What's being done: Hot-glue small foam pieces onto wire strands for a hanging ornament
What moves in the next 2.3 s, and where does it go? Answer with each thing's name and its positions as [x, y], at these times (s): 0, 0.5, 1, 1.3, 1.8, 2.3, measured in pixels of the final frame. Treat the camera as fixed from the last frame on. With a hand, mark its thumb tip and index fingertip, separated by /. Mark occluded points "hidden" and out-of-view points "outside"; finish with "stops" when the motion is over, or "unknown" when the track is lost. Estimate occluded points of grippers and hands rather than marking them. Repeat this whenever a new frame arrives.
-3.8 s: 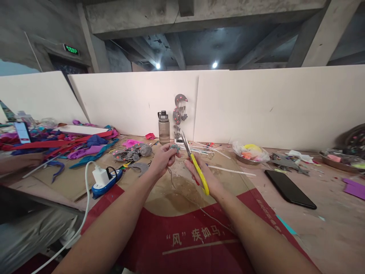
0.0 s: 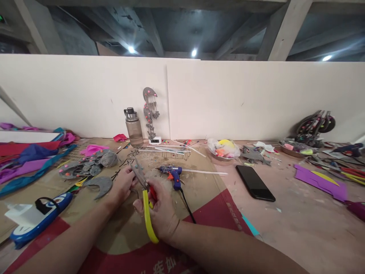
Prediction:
scissors with yellow and red handles: [145, 195] [144, 193] [155, 191] [163, 188] [164, 185] [165, 184]
right hand: [131, 207]/[142, 184] [131, 204]/[139, 185] [142, 201]/[146, 187] [155, 185]/[153, 182] stops

